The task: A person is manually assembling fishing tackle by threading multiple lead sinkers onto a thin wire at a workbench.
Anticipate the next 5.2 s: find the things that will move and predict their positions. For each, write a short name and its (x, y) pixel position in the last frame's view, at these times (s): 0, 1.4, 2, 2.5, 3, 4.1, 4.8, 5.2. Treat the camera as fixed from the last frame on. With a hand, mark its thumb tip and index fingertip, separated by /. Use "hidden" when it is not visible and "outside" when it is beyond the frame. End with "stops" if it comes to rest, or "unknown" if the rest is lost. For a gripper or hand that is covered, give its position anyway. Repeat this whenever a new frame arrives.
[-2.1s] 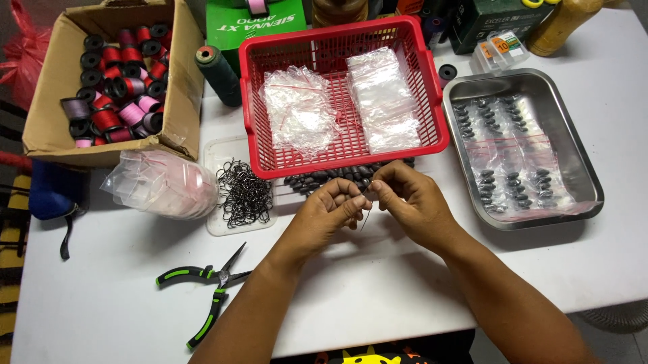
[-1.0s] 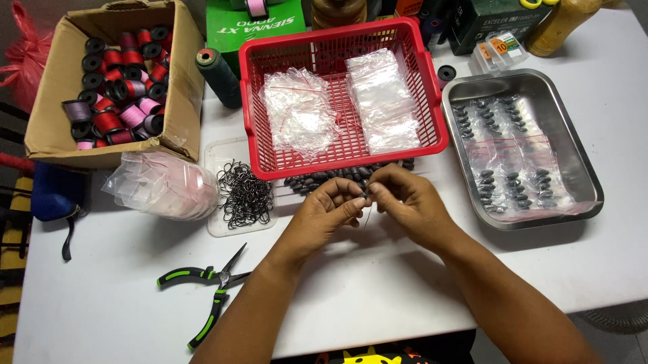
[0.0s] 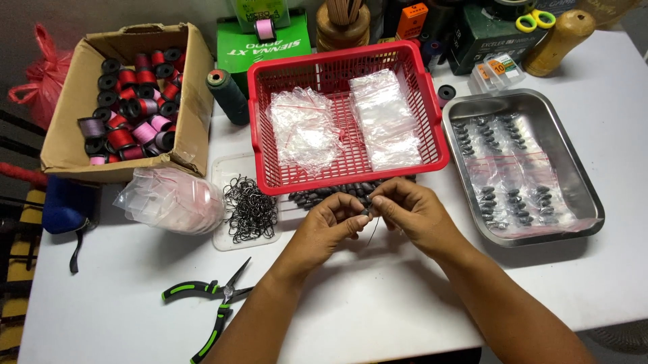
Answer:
left hand: (368, 218)/(363, 209) (368, 217)/(363, 208) (367, 218)/(363, 208) (369, 222)/(364, 210) (367, 215)/(367, 204) (359, 203)/(370, 211) (368, 215)/(369, 211) (367, 215)/(366, 211)

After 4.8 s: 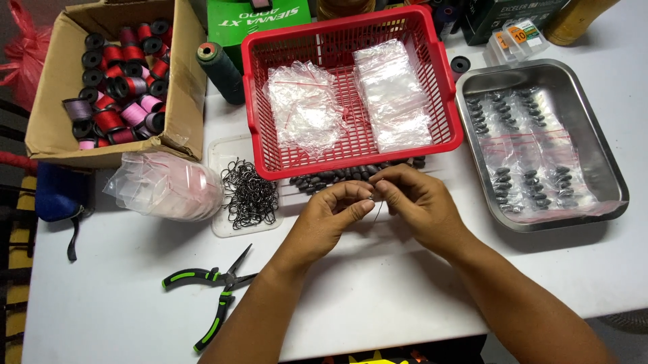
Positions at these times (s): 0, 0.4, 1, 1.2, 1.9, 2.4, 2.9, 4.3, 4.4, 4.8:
thin black wire: (380, 207) (379, 208) (379, 173) (382, 173) (378, 177) (375, 179) (375, 178) (391, 183) stops
dark oval lead sinker: (375, 194) (374, 189) (352, 185) (355, 186) (349, 193) (348, 192) (355, 187) (374, 196) stops
left hand: (374, 200)/(375, 196) (372, 201)/(372, 196) (346, 181)/(351, 179) (352, 189)/(349, 183) (357, 189)/(343, 191) (354, 190)/(343, 189) (356, 190)/(355, 178) (378, 198)/(379, 185) stops
right hand: (382, 182)/(370, 180) (386, 178)/(376, 179) (410, 163)/(399, 162) (414, 160)/(405, 159) (409, 167)/(401, 164) (405, 168)/(396, 165) (402, 170)/(393, 165) (414, 171)/(404, 170) stops

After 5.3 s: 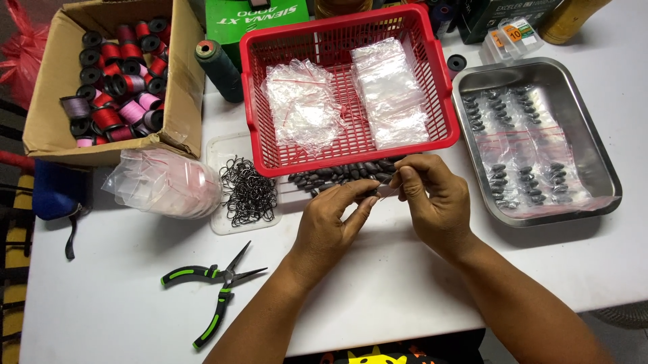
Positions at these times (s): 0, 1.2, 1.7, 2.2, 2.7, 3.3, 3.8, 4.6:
thin black wire: (387, 188) (379, 210) (379, 210) (379, 211) (379, 211) (379, 211) (373, 207) (365, 198)
left hand: (377, 195)/(380, 181) (378, 198)/(376, 183) (378, 197)/(377, 183) (377, 196)/(378, 184) (379, 198)/(379, 184) (379, 197)/(378, 183) (375, 194)/(374, 181) (373, 195)/(368, 187)
right hand: (407, 167)/(397, 166) (378, 179)/(371, 182) (378, 178)/(370, 182) (378, 178)/(370, 181) (378, 179)/(369, 177) (379, 177)/(371, 179) stops

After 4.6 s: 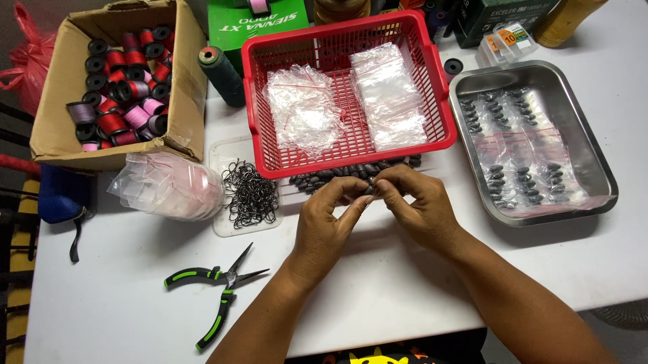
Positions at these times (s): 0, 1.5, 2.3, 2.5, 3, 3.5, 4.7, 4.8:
thin black wire: (364, 198) (352, 204) (380, 216) (377, 215) (366, 200) (378, 183) (370, 203) (371, 190)

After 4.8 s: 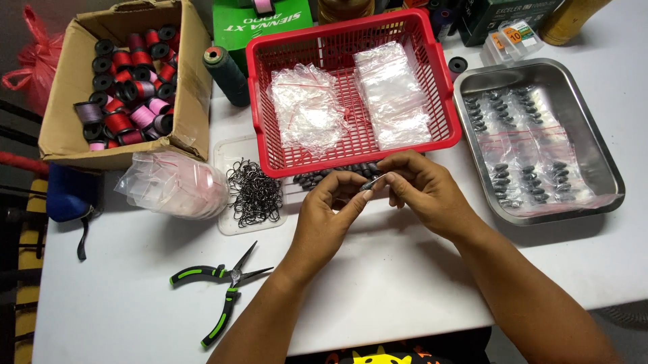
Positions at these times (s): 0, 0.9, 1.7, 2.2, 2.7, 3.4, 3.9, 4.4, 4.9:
thin black wire: (376, 188) (394, 164) (385, 169) (383, 169) (384, 170) (386, 170) (382, 172) stops
dark oval lead sinker: (367, 186) (362, 180) (358, 179) stops
left hand: (371, 191)/(367, 180) (358, 181)/(364, 180) (356, 182)/(360, 178) (357, 182)/(359, 172) (357, 182)/(355, 173) (356, 181)/(353, 174) (357, 182)/(354, 175) stops
right hand: (389, 178)/(377, 169) (429, 145)/(423, 145) (414, 157)/(409, 157) (408, 160)/(406, 157) (411, 159)/(406, 153) (414, 158)/(410, 153) (405, 163)/(399, 158) (402, 167)/(395, 161) (401, 168)/(394, 162)

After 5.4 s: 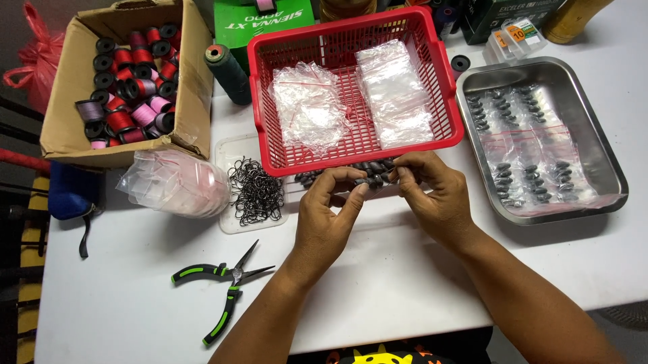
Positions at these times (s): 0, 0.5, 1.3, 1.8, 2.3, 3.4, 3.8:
right hand: (403, 167)/(396, 162) (400, 168)/(395, 162) (397, 171)/(393, 165) (402, 167)/(395, 161) (415, 162)/(410, 159) (414, 162)/(410, 160) (409, 165)/(405, 163)

